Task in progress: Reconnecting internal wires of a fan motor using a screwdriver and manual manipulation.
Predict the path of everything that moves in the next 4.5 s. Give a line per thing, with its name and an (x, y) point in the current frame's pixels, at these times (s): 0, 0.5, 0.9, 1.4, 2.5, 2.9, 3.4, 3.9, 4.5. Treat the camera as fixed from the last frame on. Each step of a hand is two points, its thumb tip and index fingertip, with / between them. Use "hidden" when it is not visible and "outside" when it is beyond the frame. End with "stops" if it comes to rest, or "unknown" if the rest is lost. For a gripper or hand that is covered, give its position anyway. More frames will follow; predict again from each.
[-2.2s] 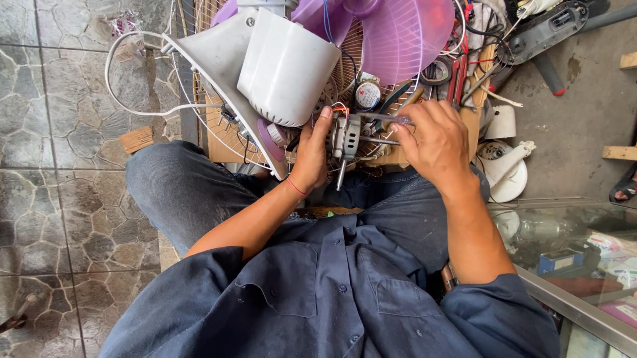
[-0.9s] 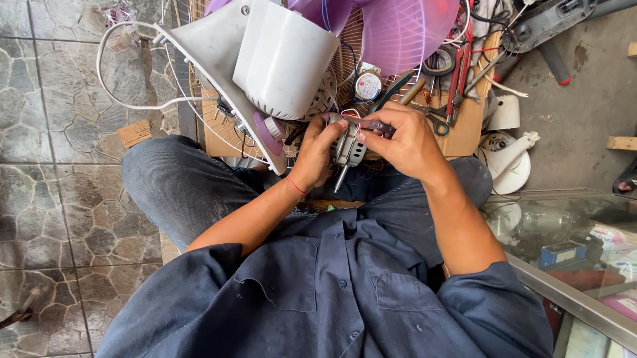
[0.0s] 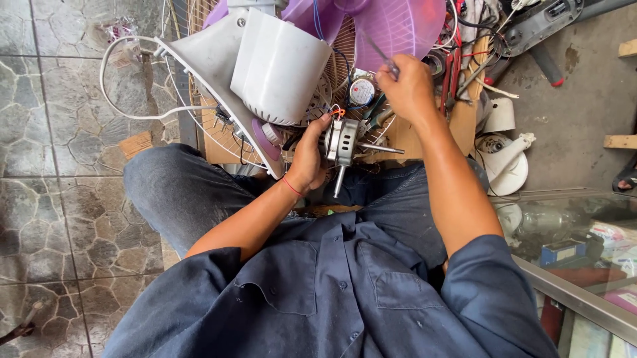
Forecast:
metal fan motor with shaft: (341, 140) (338, 139) (340, 121) (335, 72) (330, 54) (327, 55) (326, 51) (325, 53) (356, 106)
purple-handled screwdriver: (386, 62) (383, 81) (381, 102) (365, 88) (363, 76) (405, 40) (354, 110) (390, 105) (447, 96)
left hand: (322, 119)/(338, 127) (320, 116)/(336, 119) (316, 92)/(338, 96) (306, 40)/(337, 43) (300, 21)/(341, 30) (295, 22)/(342, 22) (290, 19)/(336, 24) (290, 20)/(337, 27) (347, 98)/(354, 82)
right hand: (383, 73)/(386, 80) (376, 96)/(376, 99) (371, 107)/(367, 108) (355, 105)/(353, 104) (347, 82)/(344, 86) (385, 57)/(382, 56) (342, 104)/(338, 97) (327, 104)/(322, 108) (447, 114)/(448, 96)

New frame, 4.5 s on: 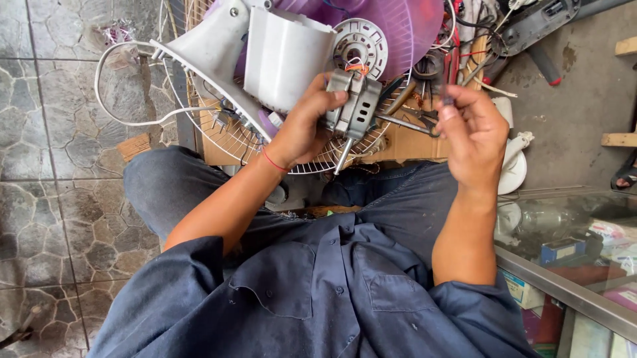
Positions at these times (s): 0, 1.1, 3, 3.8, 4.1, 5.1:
metal fan motor with shaft: (352, 103) (346, 112) (347, 114) (350, 119) stops
purple-handled screwdriver: (445, 92) (387, 142) (387, 124) (384, 131) (384, 129) (386, 123)
white plastic motor cover: (287, 60) (287, 60) hidden (392, 25) stops
left hand: (343, 95)/(350, 79) (347, 112)/(326, 117) unknown
right hand: (445, 110)/(445, 91) (389, 148)/(386, 138) (395, 136)/(391, 126) (388, 136)/(384, 129) (389, 134)/(384, 127) (388, 129)/(397, 117)

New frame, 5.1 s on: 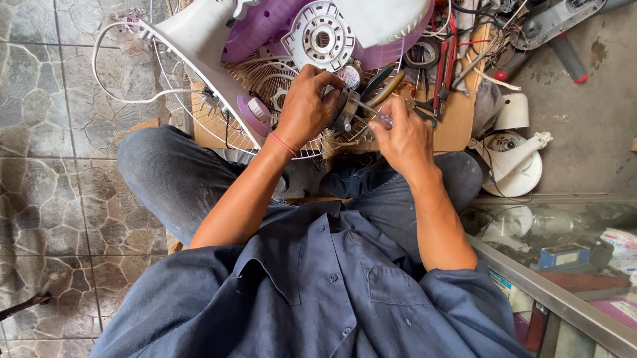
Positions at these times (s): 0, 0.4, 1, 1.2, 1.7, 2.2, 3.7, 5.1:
purple-handled screwdriver: (376, 114) (378, 112) (377, 112) (375, 112) (377, 112) (385, 105) (364, 93) (375, 96)
left hand: (336, 93)/(340, 88) (336, 93)/(340, 87) (336, 94)/(339, 87) (337, 94)/(338, 87) (337, 93)/(335, 87) (340, 96)/(338, 87) (337, 106)/(339, 97) (351, 117)/(347, 102)
right hand: (378, 121)/(388, 109) (378, 122)/(387, 105) (374, 120)/(385, 109) (375, 120)/(382, 111) (376, 120)/(385, 111) (377, 111)/(382, 106) (352, 105)/(349, 98) (357, 99)/(358, 112)

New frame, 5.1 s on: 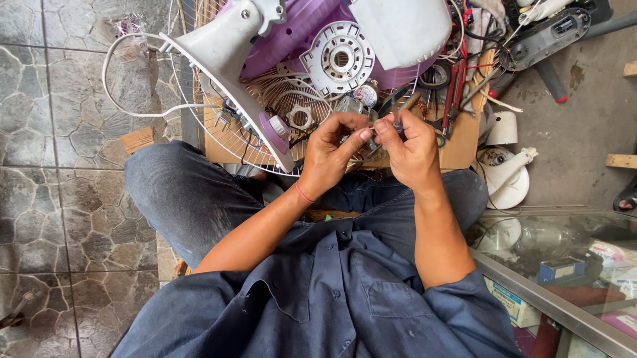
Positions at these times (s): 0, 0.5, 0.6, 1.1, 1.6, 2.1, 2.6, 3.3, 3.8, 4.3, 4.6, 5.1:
purple-handled screwdriver: (396, 117) (411, 113) (416, 102) (293, 78) (273, 88) (275, 78) (276, 77) (282, 44) (284, 45) (288, 78) stops
small metal screw: (372, 128) (376, 129) (368, 137) (260, 141) hidden hidden hidden (260, 74) (248, 63) (230, 59) stops
left hand: (373, 136)/(369, 122) (372, 135)/(367, 121) (379, 144)/(370, 128) (289, 130)/(284, 121) (172, 79)/(181, 68) (173, 75)/(188, 68) (176, 77)/(195, 68) (259, 79)/(252, 58) (249, 70)/(245, 60) (230, 65)/(222, 52) (233, 66)/(225, 55) (235, 67)/(227, 55)
right hand: (380, 120)/(378, 131) (389, 118)/(383, 125) (390, 108)/(384, 113) (307, 92)/(300, 91) (290, 97)/(286, 97) (312, 90)/(293, 91) (313, 90)/(303, 94) (276, 75)/(275, 65) (286, 74)/(279, 73) (318, 91)/(300, 91) (298, 90)/(298, 92) (312, 93)/(295, 92)

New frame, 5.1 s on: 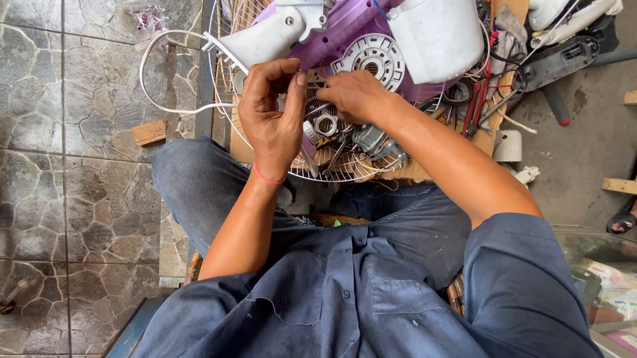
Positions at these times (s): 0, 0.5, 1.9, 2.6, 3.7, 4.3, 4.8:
purple-handled screwdriver: (318, 86) (330, 93) (365, 78) (371, 87) (383, 87) (401, 81) (342, 86)
small metal screw: (303, 71) (307, 70) (346, 90) (353, 96) (358, 102) (363, 108) hidden
left hand: (302, 78)/(297, 66) (308, 79)/(300, 70) (342, 97)/(346, 80) (349, 99)/(351, 93) (353, 102)/(354, 100) (361, 110)/(350, 95) (315, 83)/(301, 61)
right hand: (345, 102)/(328, 100) (343, 108)/(337, 94) (353, 96)/(351, 88) (359, 97)/(355, 91) (362, 91)/(359, 109) (377, 91)/(369, 105) (337, 97)/(340, 98)

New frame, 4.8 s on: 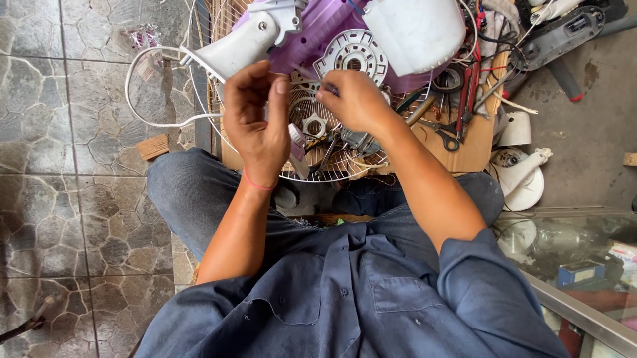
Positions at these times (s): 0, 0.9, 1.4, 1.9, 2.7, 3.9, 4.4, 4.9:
metal fan motor with shaft: (361, 139) (372, 128) (371, 131) (372, 141) (374, 143) (365, 137) (370, 144) (374, 144)
purple-handled screwdriver: (324, 87) (420, 130) (414, 139) (403, 147) (400, 154) (405, 147) (409, 152) (406, 152)
left hand: (285, 85)/(268, 66) (379, 159)/(355, 118) (381, 151)/(361, 112) (388, 149)/(364, 116) (391, 151)/(369, 123) (357, 117)/(367, 120) (369, 126)/(375, 124) (372, 126)/(377, 124)
right hand: (320, 97)/(324, 98) (414, 140)/(414, 127) (409, 147)/(406, 134) (410, 158)/(407, 146) (411, 158)/(402, 151) (409, 155)/(410, 149) (406, 158)/(410, 150) (405, 159)/(414, 148)

